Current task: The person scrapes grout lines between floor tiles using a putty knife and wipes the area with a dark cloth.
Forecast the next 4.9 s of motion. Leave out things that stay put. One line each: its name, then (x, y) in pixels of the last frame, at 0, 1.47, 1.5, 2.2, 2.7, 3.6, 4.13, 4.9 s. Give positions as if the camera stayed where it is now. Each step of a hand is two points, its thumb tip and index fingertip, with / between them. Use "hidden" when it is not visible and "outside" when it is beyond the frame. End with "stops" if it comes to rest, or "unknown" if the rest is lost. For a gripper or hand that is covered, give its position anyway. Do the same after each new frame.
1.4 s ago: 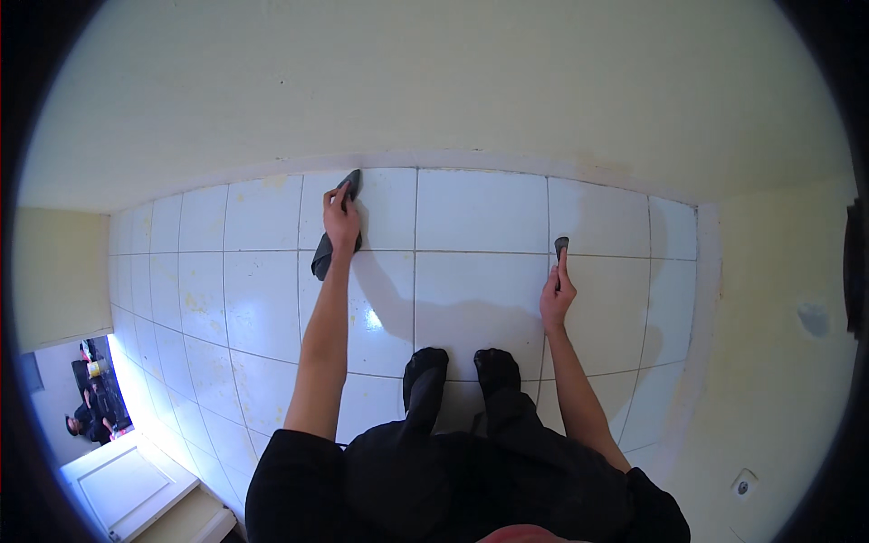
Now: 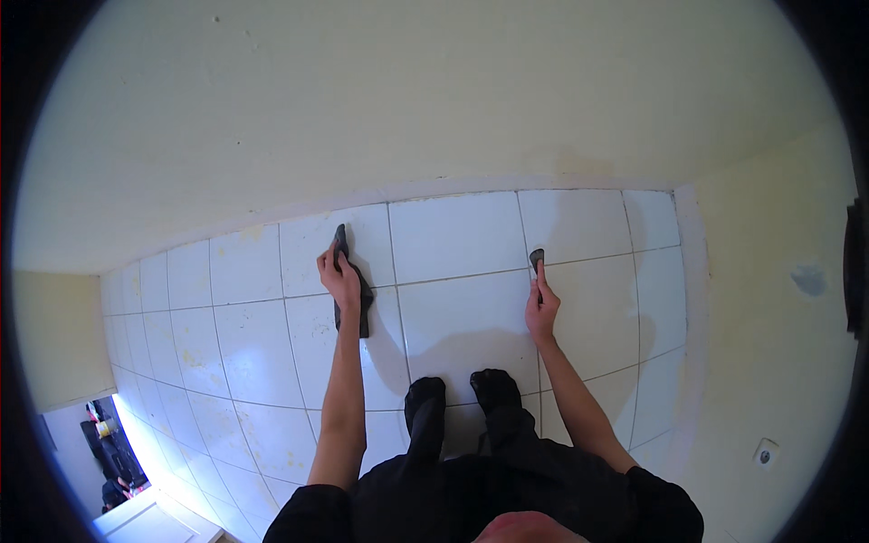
dark gray cloth: (352, 278) (382, 281) (381, 280) (381, 284) (396, 278) (422, 235) (377, 281) (386, 279)
putty knife: (538, 267) (505, 221) (508, 220) (508, 207) (538, 238) (547, 283) (491, 229) (465, 210)
left hand: (343, 255)/(340, 242) (373, 260)/(377, 242) (372, 260)/(376, 242) (371, 261)/(376, 243) (401, 260)/(408, 241) (442, 226)/(454, 210) (387, 263)/(395, 243) (403, 263)/(412, 247)
right hand: (535, 282)/(541, 261) (508, 240)/(510, 213) (508, 240)/(511, 212) (509, 224)/(516, 198) (537, 248)/(546, 226) (544, 292)/(542, 277) (497, 243)/(502, 218) (461, 226)/(470, 206)

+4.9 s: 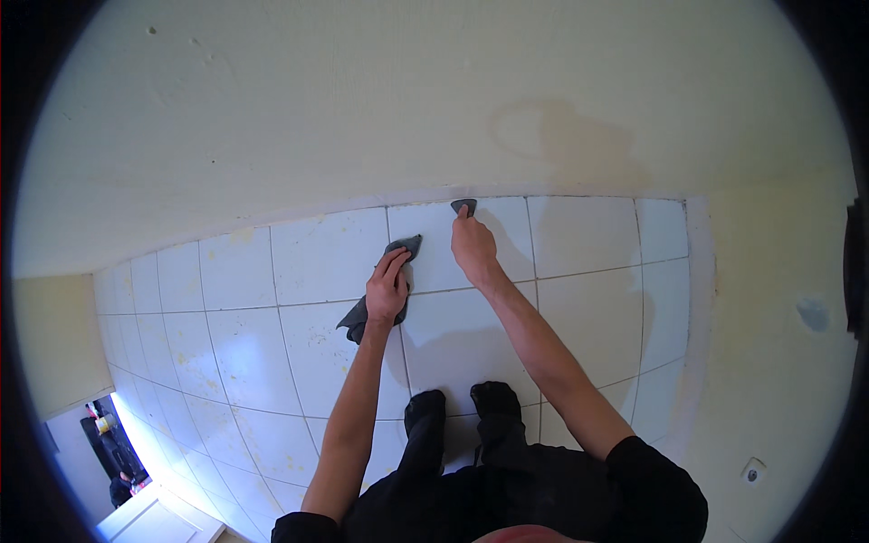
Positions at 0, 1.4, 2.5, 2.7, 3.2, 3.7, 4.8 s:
dark gray cloth: (380, 289) (381, 289) (376, 305) (430, 284) (430, 245) (325, 311) (338, 284)
putty knife: (464, 213) (474, 210) (402, 233) (370, 272) (481, 259) (481, 255) (519, 259)
left hand: (398, 271)/(408, 254) (398, 268)/(408, 253) (410, 280)/(419, 265) (456, 284)/(471, 264) (461, 232)/(469, 207) (316, 296)/(326, 292) (298, 280)/(298, 275)
right hand: (461, 231)/(470, 209) (474, 224)/(476, 211) (414, 263)/(398, 232) (397, 297)/(361, 270) (493, 290)/(478, 260) (492, 287)/(481, 258) (521, 286)/(517, 259)

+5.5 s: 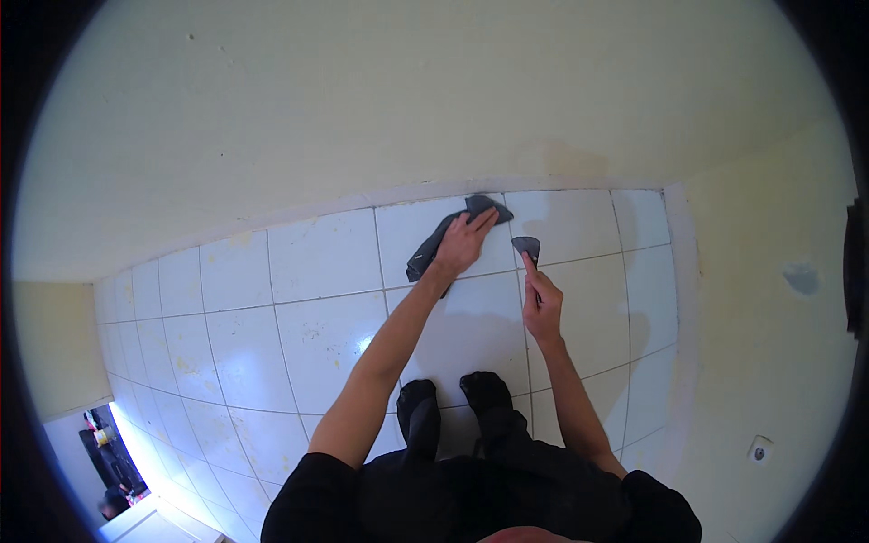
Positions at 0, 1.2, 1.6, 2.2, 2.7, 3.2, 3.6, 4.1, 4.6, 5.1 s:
dark gray cloth: (452, 239) (452, 282) (384, 253) (335, 279) (337, 279) (335, 282) (335, 281) (336, 280) (335, 281) (355, 289)
putty knife: (528, 255) (527, 245) (539, 260) (407, 230) (402, 225) (394, 224) (393, 222) (392, 222) (386, 214) (320, 272)
left hand: (477, 239)/(496, 215) (480, 285)/(497, 267) (403, 236)/(407, 210) (347, 259)/(344, 237) (350, 262)/(347, 239) (348, 263)/(343, 240) (349, 264)/(345, 240) (348, 262)/(344, 240) (346, 263)/(344, 240) (376, 271)/(373, 249)
right hand: (529, 277)/(526, 253) (527, 269)/(526, 244) (537, 281)/(536, 259) (427, 256)/(410, 225) (417, 246)/(407, 219) (397, 240)/(398, 219) (394, 233)/(397, 220) (386, 240)/(390, 235) (374, 231)/(378, 227) (348, 274)/(314, 258)

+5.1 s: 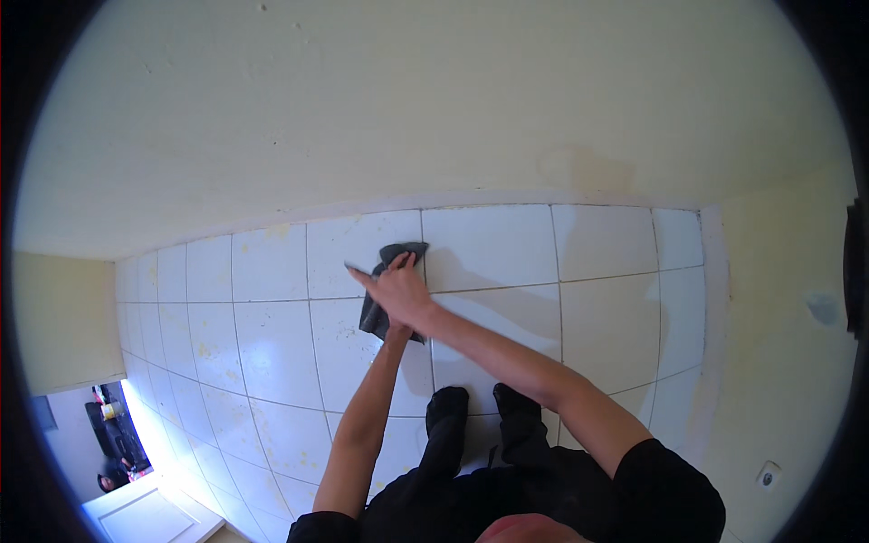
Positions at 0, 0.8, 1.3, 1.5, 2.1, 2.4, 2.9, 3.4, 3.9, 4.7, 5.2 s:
dark gray cloth: (392, 292) (408, 254) (346, 306) (382, 310) (457, 252) (388, 273) (438, 288) (484, 255) (385, 270) (452, 316) (471, 262)
putty knife: (360, 273) (539, 268) (542, 277) (556, 279) (564, 285) (550, 278) (571, 281) stops
left hand: (415, 275)/(413, 252) (421, 239)/(434, 218) (321, 289)/(328, 280) (395, 303)/(395, 286) (477, 234)/(490, 211) (373, 253)/(366, 231) (453, 256)/(447, 244) (516, 233)/(525, 207) (375, 247)/(359, 228) (470, 306)/(468, 298) (492, 250)/(494, 237)
right hand: (388, 276)/(354, 258) (532, 283)/(540, 259) (538, 293)/(544, 268) (550, 294)/(557, 270) (559, 299)/(568, 275) (545, 294)/(553, 269) (563, 294)/(575, 272) stops

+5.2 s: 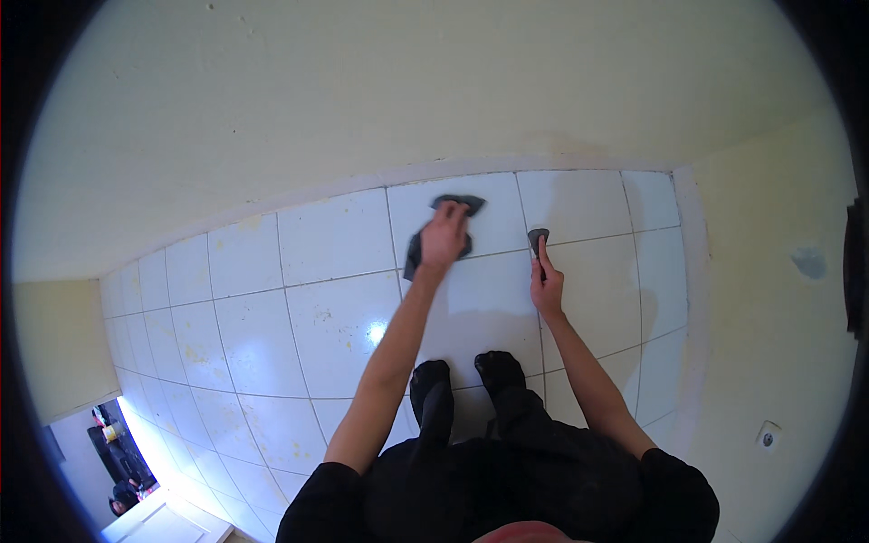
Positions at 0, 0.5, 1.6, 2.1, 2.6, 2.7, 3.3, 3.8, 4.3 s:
dark gray cloth: (441, 235) (306, 277) (395, 264) (444, 286) (222, 356) (296, 344) (507, 254) (493, 289) (493, 322)
putty knife: (539, 246) (520, 249) (510, 252) (504, 274) (459, 277) (455, 282) (529, 261) (547, 315) (543, 292)
left hand: (461, 221)/(462, 208) (287, 259)/(283, 252) (395, 255)/(378, 244) (445, 307)/(425, 269) (275, 346)/(273, 299) (308, 325)/(297, 271) (510, 212)/(519, 187) (510, 299)/(529, 250) (463, 336)/(476, 253)
right hand: (534, 261)/(542, 237) (518, 263)/(530, 234) (485, 262)/(479, 263) (481, 294)/(473, 286) (471, 293)/(470, 290) (466, 296)/(464, 294) (540, 275)/(552, 271) (558, 314)/(574, 301) (524, 316)/(518, 294)

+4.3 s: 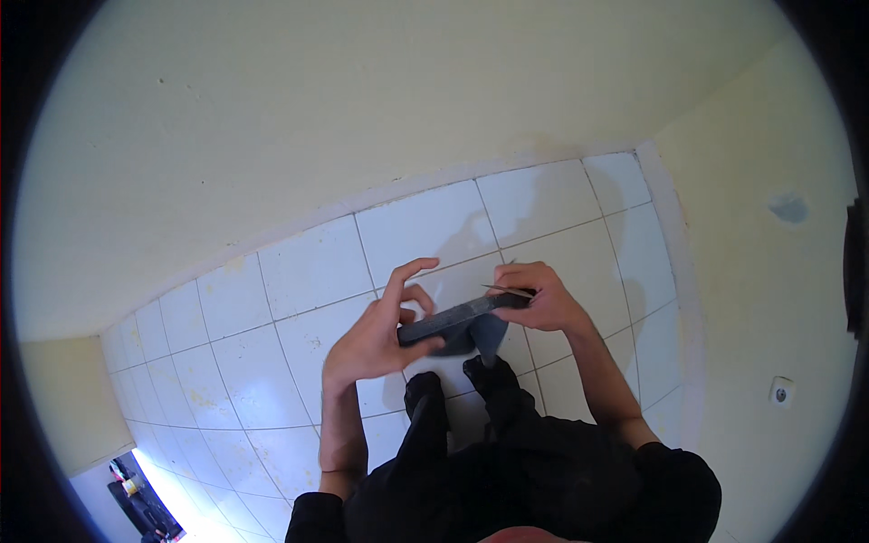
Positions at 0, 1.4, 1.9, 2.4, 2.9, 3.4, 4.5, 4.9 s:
dark gray cloth: (462, 326) (411, 220) (316, 294) (460, 253) (331, 263) (444, 293) (354, 289) (455, 262)
putty knife: (508, 289) (490, 273) (495, 255) (527, 260) (526, 267) stops
left hand: (435, 343)/(433, 262) (429, 235)/(432, 198) (318, 294)/(302, 270) (477, 259)/(489, 227) (339, 259)/(330, 234) (460, 311)/(472, 274) (366, 301)/(363, 268) (462, 281)/(485, 249)
right hand: (494, 316)/(482, 295) (492, 278)/(483, 267) (497, 266)/(498, 242) (520, 273)/(524, 253) stops

